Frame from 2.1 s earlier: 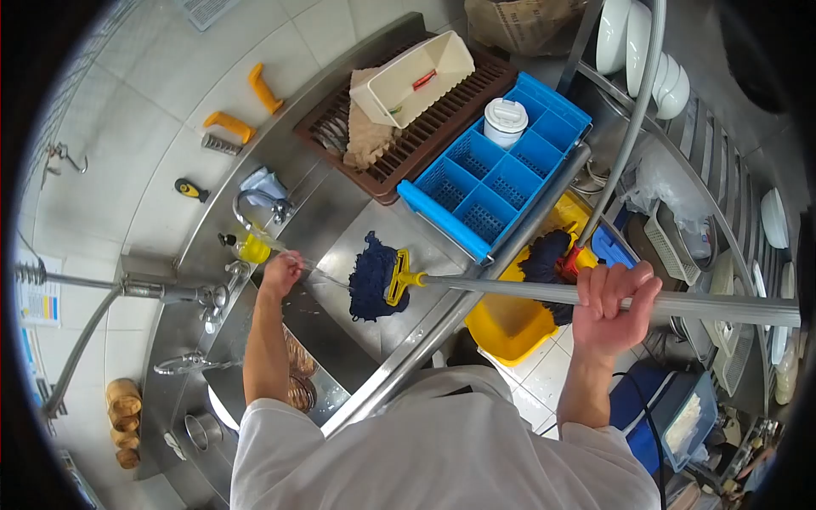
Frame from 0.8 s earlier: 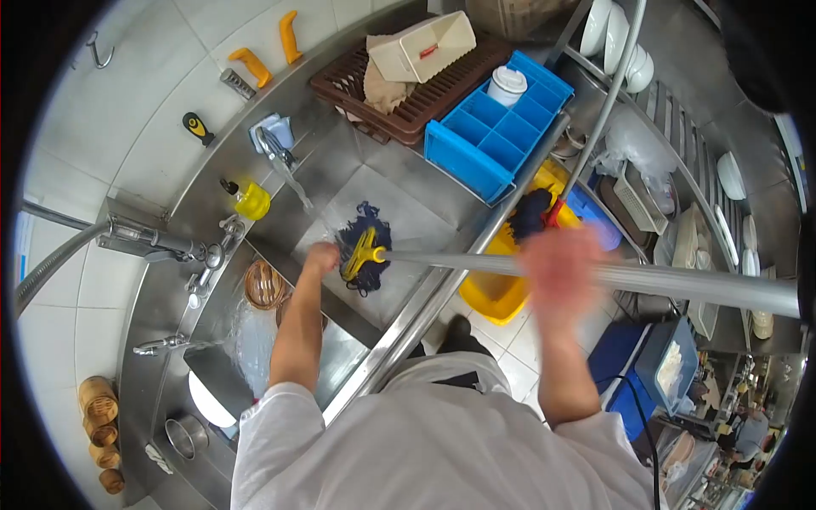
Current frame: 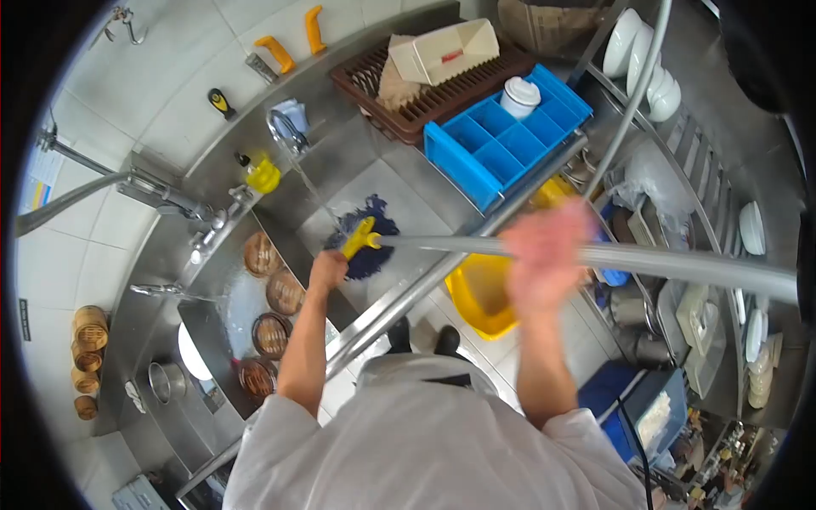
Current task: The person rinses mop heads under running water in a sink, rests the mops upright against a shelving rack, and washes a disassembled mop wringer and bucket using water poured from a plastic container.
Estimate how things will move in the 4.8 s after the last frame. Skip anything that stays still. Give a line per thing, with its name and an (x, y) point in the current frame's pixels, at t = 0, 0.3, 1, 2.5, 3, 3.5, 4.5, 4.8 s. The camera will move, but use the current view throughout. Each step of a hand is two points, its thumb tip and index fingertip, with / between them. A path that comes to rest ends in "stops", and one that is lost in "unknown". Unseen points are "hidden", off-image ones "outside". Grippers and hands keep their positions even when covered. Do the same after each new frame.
blue string mop with yellow clamp and metal handle: (453, 244) (470, 243) (460, 240) (385, 278) (386, 273) (377, 278) (404, 281) (415, 292)
left hand: (344, 266)/(346, 261) (316, 284)/(319, 281) (362, 263)/(355, 251) (382, 268)/(383, 255) (385, 257)/(380, 261) (386, 271)/(385, 268) (404, 270)/(397, 268) (404, 279)/(404, 270)
right hand: (582, 217)/(569, 233) (636, 210)/(624, 234) (594, 190)/(573, 228) (372, 276)/(393, 311) (383, 281)/(390, 296) (349, 322)/(380, 337) (335, 260)/(375, 273) (348, 316)/(380, 324)

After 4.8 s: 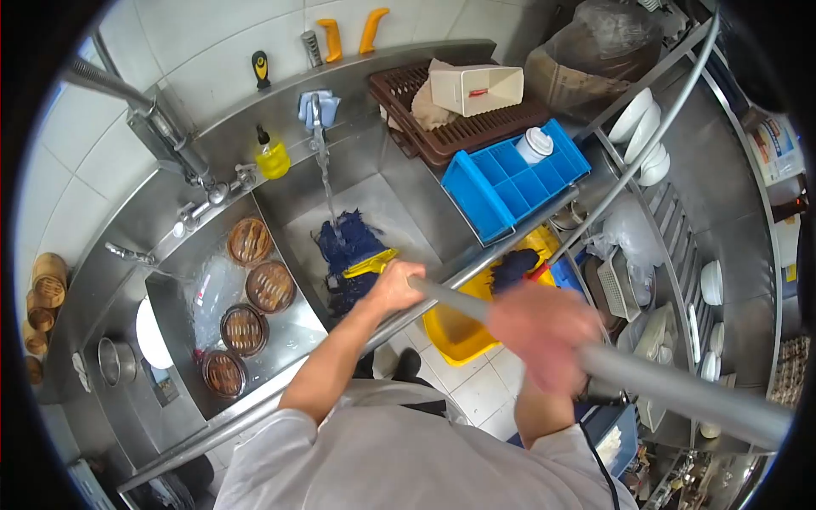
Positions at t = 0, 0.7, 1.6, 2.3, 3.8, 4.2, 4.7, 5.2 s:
blue string mop with yellow clamp and metal handle: (456, 301) (434, 295) (434, 283) (462, 317) (423, 286) (427, 290) (439, 298) (495, 298)
left hand: (418, 291)/(418, 283) (411, 276)/(403, 279) (406, 259)/(399, 269) (435, 288)/(425, 290) (411, 273)/(404, 271) (417, 266)/(402, 277) (417, 284)/(412, 279) (452, 277)/(434, 275)
right hand: (467, 306)/(483, 317) (503, 303)/(513, 325) (534, 281)/(518, 303) (485, 281)/(492, 309) (454, 299)/(480, 313) (471, 311)/(477, 321) (467, 314)/(479, 328) (661, 325)/(632, 327)

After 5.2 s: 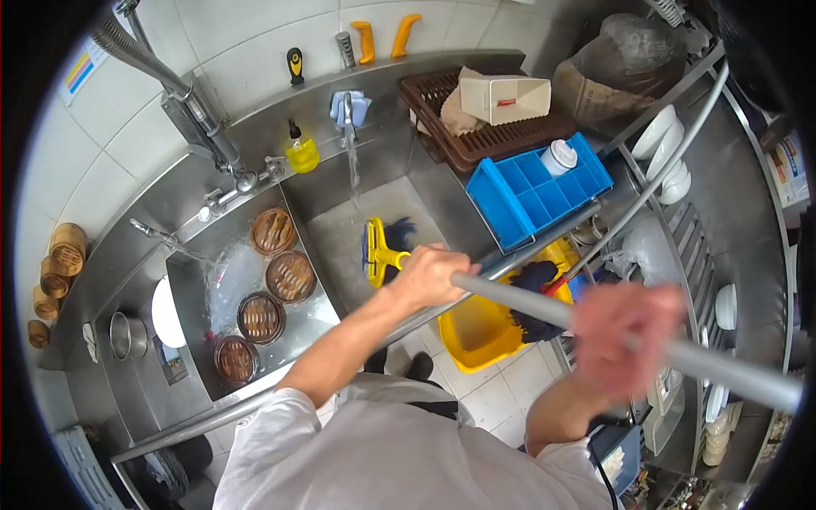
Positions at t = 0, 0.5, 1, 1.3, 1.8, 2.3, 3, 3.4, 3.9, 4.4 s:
blue string mop with yellow clamp and metal handle: (510, 297) (449, 295) (442, 288) (446, 280) (488, 298) (487, 284) (461, 318) (427, 301) (494, 339) (462, 310)
left hand: (470, 278)/(453, 274) (438, 283)/(432, 283) (428, 287)/(428, 278) (431, 281)/(432, 273) (445, 284)/(447, 276) (456, 280)/(440, 277) (438, 293)/(428, 291) (427, 297)/(412, 298) (464, 297)/(452, 297) (444, 301)/(442, 293)
right hand: (666, 325)/(638, 327) (500, 297)/(493, 318) (491, 308)/(496, 325) (472, 291)/(477, 305) (576, 294)/(569, 321) (576, 301)/(567, 321) (455, 281)/(483, 294) (433, 335)/(463, 341) (566, 455)/(590, 433) (475, 340)/(493, 344)

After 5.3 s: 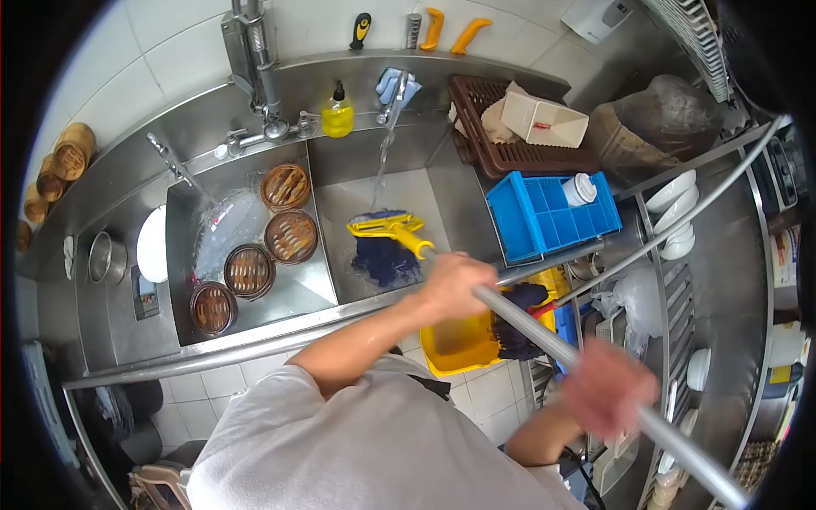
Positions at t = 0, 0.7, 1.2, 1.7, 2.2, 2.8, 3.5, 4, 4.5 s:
blue string mop with yellow clamp and metal handle: (516, 317) (457, 289) (444, 283) (454, 294) (494, 286) (451, 287) (464, 285) (471, 320) (439, 282)
left hand: (490, 296)/(488, 290) (441, 276)/(436, 273) (433, 280)/(429, 276) (435, 283)/(427, 279) (457, 282)/(454, 274) (440, 282)/(437, 281) (442, 269)/(433, 268) (449, 288)/(438, 286) (413, 269)/(416, 264)
right hand: (609, 389)/(599, 398) (482, 322)/(496, 344) (464, 317)/(488, 329) (478, 313)/(505, 325) (570, 313)/(571, 328) (489, 309)/(505, 320) (517, 298)/(523, 303) (555, 353)/(539, 366) (476, 297)/(487, 322)

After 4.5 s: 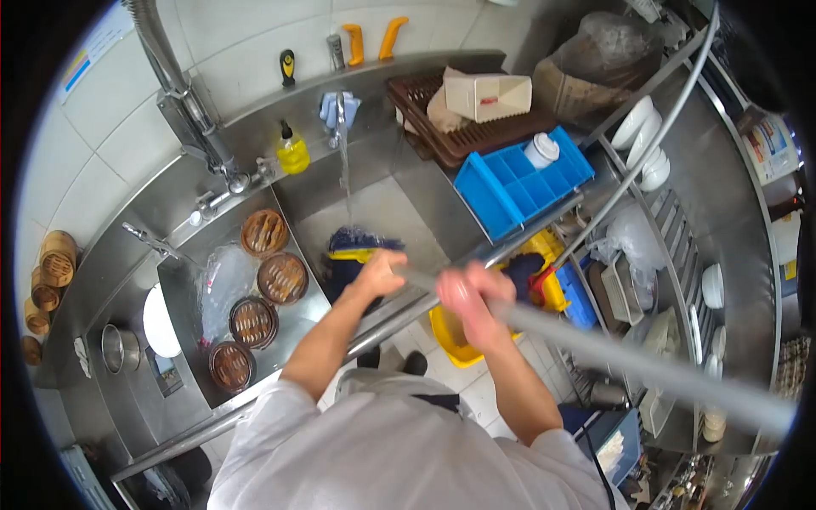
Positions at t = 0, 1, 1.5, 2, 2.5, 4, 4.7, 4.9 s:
blue string mop with yellow clamp and metal handle: (425, 280) (559, 326) (457, 275) (445, 294) (423, 290) (421, 265) (485, 273) (460, 272)
left hand: (402, 275)/(403, 269) (564, 315)/(540, 317) (435, 274)/(431, 268) (424, 285)/(423, 277) (411, 285)/(412, 277) (405, 309)/(409, 297) (454, 244)/(436, 254) (433, 270)/(429, 267)
right hand: (450, 287)/(471, 307) (745, 469)/(725, 456) (506, 272)/(518, 286) (469, 311)/(475, 320) (433, 273)/(450, 293) (439, 260)/(456, 284) (582, 287)/(574, 293) (506, 256)/(516, 280)

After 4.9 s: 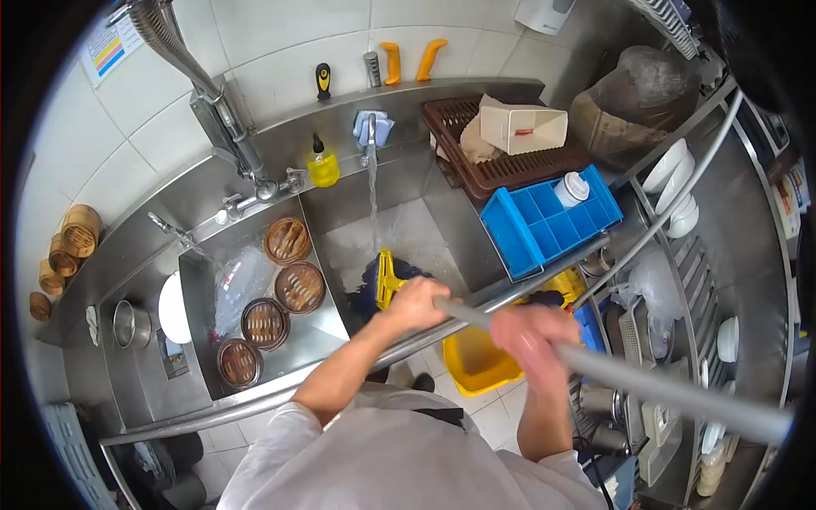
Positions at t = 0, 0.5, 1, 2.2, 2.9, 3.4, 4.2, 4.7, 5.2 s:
blue string mop with yellow clamp and metal handle: (468, 315) (455, 310) (475, 332) (501, 246) (529, 235) (526, 232) (545, 236) (544, 251) (543, 252)
left hand: (446, 305)/(442, 301) (443, 311)/(438, 308) (456, 321)/(448, 317) (448, 208)/(444, 196) (368, 147)/(377, 147) (379, 169)/(386, 170) (531, 215)/(513, 223) (540, 231)/(524, 241) (543, 234)/(525, 242)
right hand: (509, 314)/(517, 337) (492, 305)/(501, 324) (537, 337)/(529, 362) (533, 235)/(529, 250) (541, 246)/(539, 259) (537, 241)/(536, 252) (665, 334)/(644, 331) (692, 394)/(667, 393) (692, 413)/(664, 408)

